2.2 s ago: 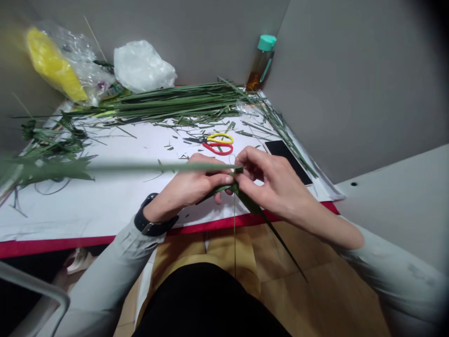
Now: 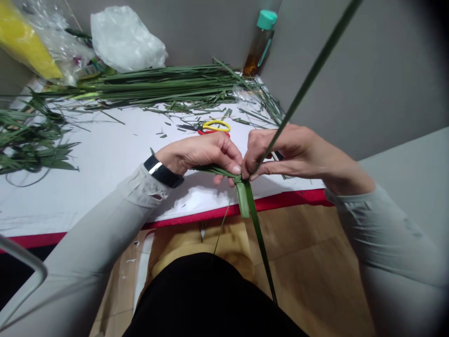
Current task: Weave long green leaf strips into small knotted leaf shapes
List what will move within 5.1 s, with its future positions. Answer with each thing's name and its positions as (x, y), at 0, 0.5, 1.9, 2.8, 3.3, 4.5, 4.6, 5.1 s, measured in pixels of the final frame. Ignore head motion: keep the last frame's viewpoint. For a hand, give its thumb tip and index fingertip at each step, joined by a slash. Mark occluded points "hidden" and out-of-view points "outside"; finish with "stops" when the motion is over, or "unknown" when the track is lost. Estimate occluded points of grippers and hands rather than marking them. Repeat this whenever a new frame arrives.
knotted green leaf weaving: (240, 179) (248, 162) (257, 151) (241, 165) (241, 154) (254, 152) (256, 156) (252, 142)
left hand: (240, 176)/(243, 180) (249, 158)/(250, 165) (268, 166)/(259, 164) (259, 174)/(243, 182) (252, 164)/(236, 167) (274, 165)/(256, 162) (273, 165)/(258, 161) (243, 145)/(240, 153)
right hand: (251, 177)/(251, 176) (247, 155)/(261, 154) (259, 150)/(279, 130) (237, 95)/(225, 109) (249, 111)/(228, 115) (271, 149)/(260, 142) (291, 136)/(278, 131) unknown

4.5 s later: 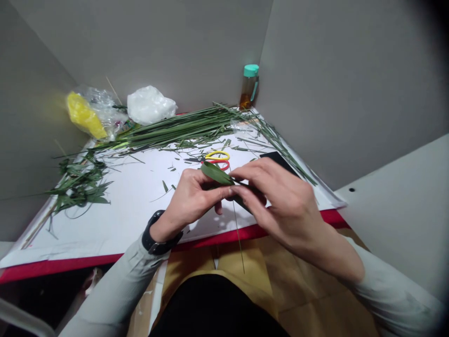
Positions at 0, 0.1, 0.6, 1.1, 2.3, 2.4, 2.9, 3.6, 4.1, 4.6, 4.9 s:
knotted green leaf weaving: (231, 186) (233, 190) (225, 180) (215, 147) (243, 154) (241, 156) (245, 176) (254, 178) (258, 175) (221, 157) (220, 155)
left hand: (249, 195)/(237, 193) (248, 195)/(239, 192) (229, 177)/(228, 184) (208, 150)/(215, 156) (243, 149)/(245, 158) (241, 150)/(242, 159) (251, 180)/(257, 189) (262, 188)/(258, 196) (262, 182)/(265, 187) (222, 157)/(225, 164) (221, 156)/(226, 163)
right hand: (243, 184)/(231, 180) (255, 174)/(243, 171) (285, 179)/(281, 145) (348, 197)/(329, 198) (262, 229)/(230, 216) (255, 225)/(235, 216) (278, 174)/(268, 179) (290, 174)/(283, 175) (358, 144)/(301, 137) (293, 176)/(277, 172) (235, 227)/(234, 234)

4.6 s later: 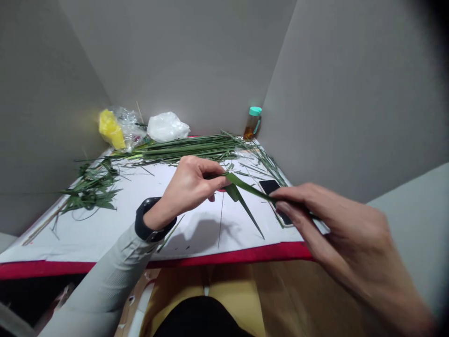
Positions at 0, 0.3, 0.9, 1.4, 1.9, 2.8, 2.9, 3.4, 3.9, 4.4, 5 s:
knotted green leaf weaving: (229, 181) (228, 179) (238, 187) (244, 190) (248, 192) (241, 201) (240, 204) (237, 204) (244, 202) (252, 181) (246, 185)
left hand: (229, 181)/(232, 187) (229, 180)/(232, 186) (241, 193)/(248, 196) (246, 194)/(246, 202) (253, 199)/(252, 204) (250, 203)/(242, 206) (251, 206)/(244, 206) (251, 211)/(242, 211) (248, 197)/(244, 205) (238, 192)/(243, 185) (249, 178)/(247, 174)
right hand: (284, 203)/(272, 199) (236, 242)/(235, 248) (251, 186)/(253, 185) (258, 187)/(253, 179) (262, 182)/(265, 184) (253, 189)/(252, 194) (244, 193)/(247, 201) (237, 197)/(242, 204) (244, 192)/(249, 199) (255, 171)/(259, 174) (246, 175)/(253, 182)

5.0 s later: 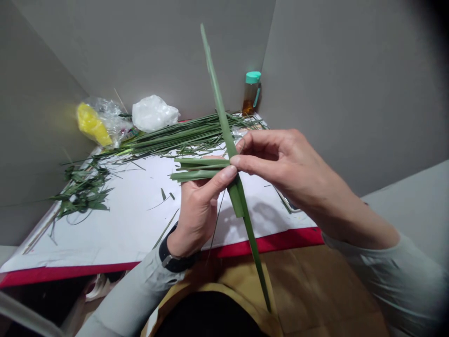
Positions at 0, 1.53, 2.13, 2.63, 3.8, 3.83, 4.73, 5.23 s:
knotted green leaf weaving: (233, 174) (204, 183) (211, 188) (224, 196) (230, 195) (231, 194) (225, 185) (229, 186)
left hand: (236, 164)/(232, 159) (209, 175)/(200, 179) (212, 180)/(204, 184) (227, 192)/(220, 198) (235, 193)/(235, 188) (235, 193)/(236, 188) (231, 186)/(230, 186) (231, 184)/(229, 184)
right hand: (233, 160)/(241, 169) (239, 105)/(232, 131) (220, 175)/(220, 184) (231, 173)/(234, 186) (235, 185)/(238, 189) (234, 183)/(239, 190) (245, 163)/(242, 164) (250, 157)/(268, 175)

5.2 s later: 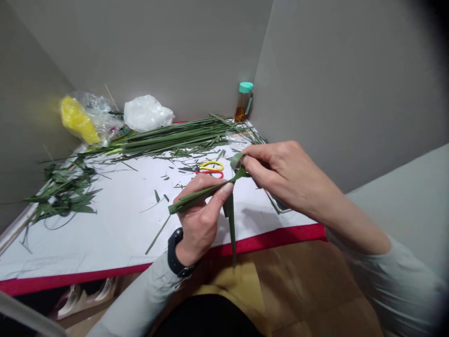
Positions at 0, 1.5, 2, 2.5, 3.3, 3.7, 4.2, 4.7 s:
left hand: (232, 185)/(232, 185) (220, 180)/(213, 183) (231, 185)/(222, 188) (233, 188)/(227, 190) (234, 187)/(228, 191) (227, 183)/(221, 186) (222, 185)/(217, 188) (226, 187)/(218, 190)
right hand: (249, 161)/(265, 177) (236, 197)/(228, 191) (249, 194)/(236, 156) (242, 181)/(229, 161) (244, 179)/(241, 181) (241, 195)/(229, 168) (243, 205)/(237, 200) (244, 171)/(231, 166)

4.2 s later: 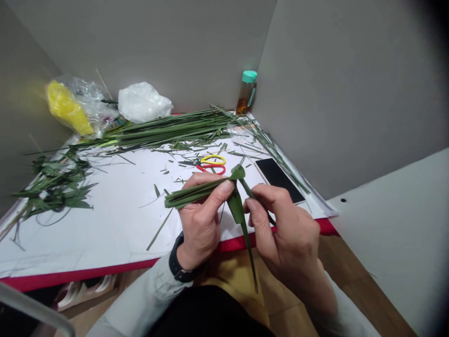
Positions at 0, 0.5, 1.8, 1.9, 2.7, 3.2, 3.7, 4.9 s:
knotted green leaf weaving: (234, 186) (232, 186) (216, 190) (218, 189) (214, 182) (212, 201) (216, 199) (219, 199)
left hand: (230, 181)/(224, 184) (234, 183)/(225, 186) (217, 178)/(211, 187) (218, 178)/(214, 186) (192, 171)/(197, 169) (222, 198)/(216, 215) (231, 190)/(197, 213) (224, 190)/(198, 211)
right hand: (253, 202)/(246, 197) (257, 165)/(243, 160) (218, 186)/(226, 190) (218, 186)/(228, 190) (216, 178)/(227, 182) (219, 197)/(227, 202) (221, 190)/(234, 200) (213, 176)/(222, 179)

